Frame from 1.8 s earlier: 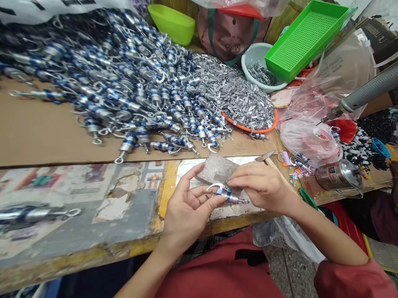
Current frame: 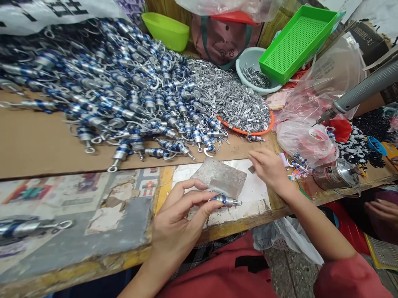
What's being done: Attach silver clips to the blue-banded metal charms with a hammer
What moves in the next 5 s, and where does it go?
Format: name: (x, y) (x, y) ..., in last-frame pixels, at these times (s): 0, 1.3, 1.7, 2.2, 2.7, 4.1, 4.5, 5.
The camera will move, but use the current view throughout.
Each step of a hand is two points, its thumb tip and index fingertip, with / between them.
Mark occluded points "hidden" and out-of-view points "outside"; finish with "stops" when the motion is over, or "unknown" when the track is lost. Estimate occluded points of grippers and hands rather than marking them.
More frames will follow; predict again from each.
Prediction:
wooden-handled hammer: (275, 180) (275, 180) (275, 180) hidden hidden (275, 181) (262, 195) (274, 179)
left hand: (216, 199)/(217, 197) (218, 204)/(221, 203) (221, 205)/(223, 205) (222, 199)/(204, 175) (222, 200)/(203, 173) (223, 200)/(202, 173) (223, 198)/(201, 171) (220, 200)/(218, 197)
right hand: (249, 158)/(245, 155) (234, 219)/(223, 213) (237, 214)/(225, 215) (223, 150)/(218, 153) (232, 156)/(226, 157) (270, 187)/(266, 176) (266, 207)/(240, 190) (263, 170)/(259, 165)

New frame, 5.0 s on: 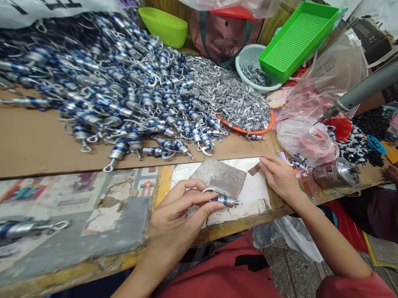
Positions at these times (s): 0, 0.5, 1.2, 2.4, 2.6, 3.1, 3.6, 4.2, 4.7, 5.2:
wooden-handled hammer: (274, 178) (276, 182) (283, 193) (283, 193) (283, 193) (283, 193) (278, 187) (267, 184) (281, 179) (289, 192)
blue-banded metal charm: (223, 199) (224, 201) (227, 209) (224, 200) (225, 200) (224, 200) (224, 201) (211, 203) (160, 200) (87, 196)
left hand: (220, 199)/(219, 197) (220, 201)/(223, 197) (221, 208)/(226, 204) (226, 203)/(205, 174) (227, 202)/(206, 173) (226, 202)/(206, 174) (227, 204)/(205, 173) (199, 204)/(178, 172) unknown
right hand: (264, 169)/(259, 164) (244, 148)/(237, 149) (234, 217)/(226, 212) (241, 147)/(236, 148) (236, 180)/(232, 184) (251, 175)/(239, 171) (276, 198)/(264, 179) (267, 190)/(258, 170) (270, 168)/(268, 163) (243, 131)/(238, 132)

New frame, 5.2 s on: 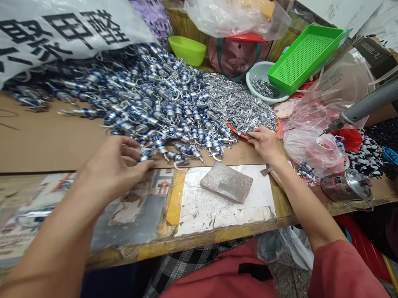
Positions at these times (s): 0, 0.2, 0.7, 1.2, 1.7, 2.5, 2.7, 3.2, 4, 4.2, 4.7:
wooden-handled hammer: (284, 188) (284, 188) (284, 188) (284, 188) (284, 188) (284, 188) (284, 188) (284, 188) (284, 188) (284, 188) (271, 201)
blue-banded metal charm: (121, 190) (93, 186) stops
blue-banded metal charm: (149, 155) (151, 155) (226, 196) (223, 199) (235, 202) (233, 207) (232, 206) (233, 207) (230, 203) (233, 204) (233, 205)
right hand: (250, 139)/(246, 140) (252, 135)/(246, 136) (236, 174)/(236, 164) (233, 201)/(234, 186) (240, 215)/(232, 210) (238, 220)/(231, 216) (239, 196)/(234, 194) (240, 156)/(233, 157) (242, 202)/(230, 203) (277, 189)/(268, 181) (280, 211)/(266, 192)

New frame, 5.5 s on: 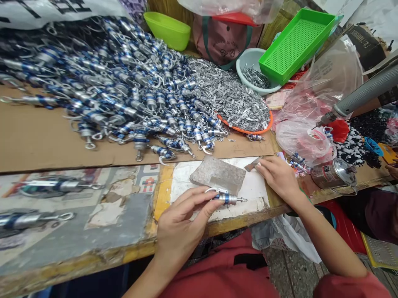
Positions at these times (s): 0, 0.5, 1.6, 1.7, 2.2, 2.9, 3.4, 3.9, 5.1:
wooden-handled hammer: (272, 178) hidden (278, 189) stops
blue-banded metal charm: (226, 198) (225, 194) (223, 202) (223, 205) (223, 209) (224, 199) (223, 197) stops
left hand: (217, 200)/(217, 196) (217, 198)/(221, 195) (217, 206)/(223, 207) (216, 205)/(224, 207) (213, 204)/(220, 211) (223, 199)/(212, 181) (221, 198)/(202, 188) stops
right hand: (257, 165)/(254, 162) (234, 153)/(228, 152) (234, 218)/(222, 220) (235, 219)/(222, 220) (230, 215)/(222, 218) (235, 141)/(226, 133) (232, 144)/(229, 149) (234, 142)/(228, 142) (216, 193)/(214, 192)

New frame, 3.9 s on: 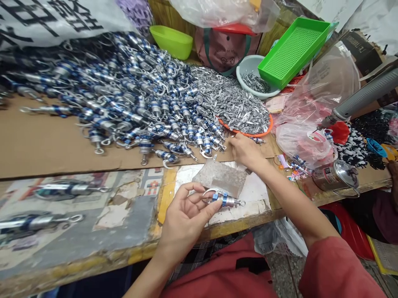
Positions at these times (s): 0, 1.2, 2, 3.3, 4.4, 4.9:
wooden-handled hammer: (277, 190) (277, 190) (272, 180) hidden (279, 190) (279, 190)
left hand: (221, 201)/(202, 192) (222, 201)/(201, 191) (222, 201)/(201, 193) (219, 195)/(225, 192) (214, 197)/(219, 198) (225, 202)/(212, 178)
right hand: (235, 146)/(230, 145) (218, 195)/(215, 195) (268, 186)/(265, 176) (234, 146)/(227, 149) (233, 210)/(223, 211) (228, 171)/(226, 170)

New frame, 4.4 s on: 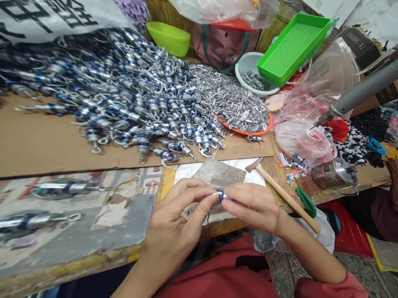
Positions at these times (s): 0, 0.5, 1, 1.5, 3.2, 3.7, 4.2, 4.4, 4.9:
wooden-handled hammer: (279, 190) (279, 190) (279, 190) (279, 190) (269, 181) (272, 177) (269, 178) stops
blue-banded metal charm: (223, 196) (222, 197) (222, 198) (221, 197) (211, 197) (17, 224) stops
blue-banded metal charm: (165, 155) (165, 155) (165, 155) (165, 155) (165, 155) (165, 155) (163, 157) (178, 152) (214, 183)
left hand: (212, 195)/(218, 196) (224, 200)/(211, 176) (223, 199)/(204, 173) (222, 200)/(204, 172) (202, 201)/(183, 171) unknown
right hand: (232, 208)/(222, 209) (227, 170)/(225, 168) (238, 151)/(229, 142) (231, 188)/(221, 195) (268, 187)/(263, 168) (265, 172)/(262, 166) (224, 125)/(226, 112) (222, 125)/(223, 122) (227, 136)/(226, 132)

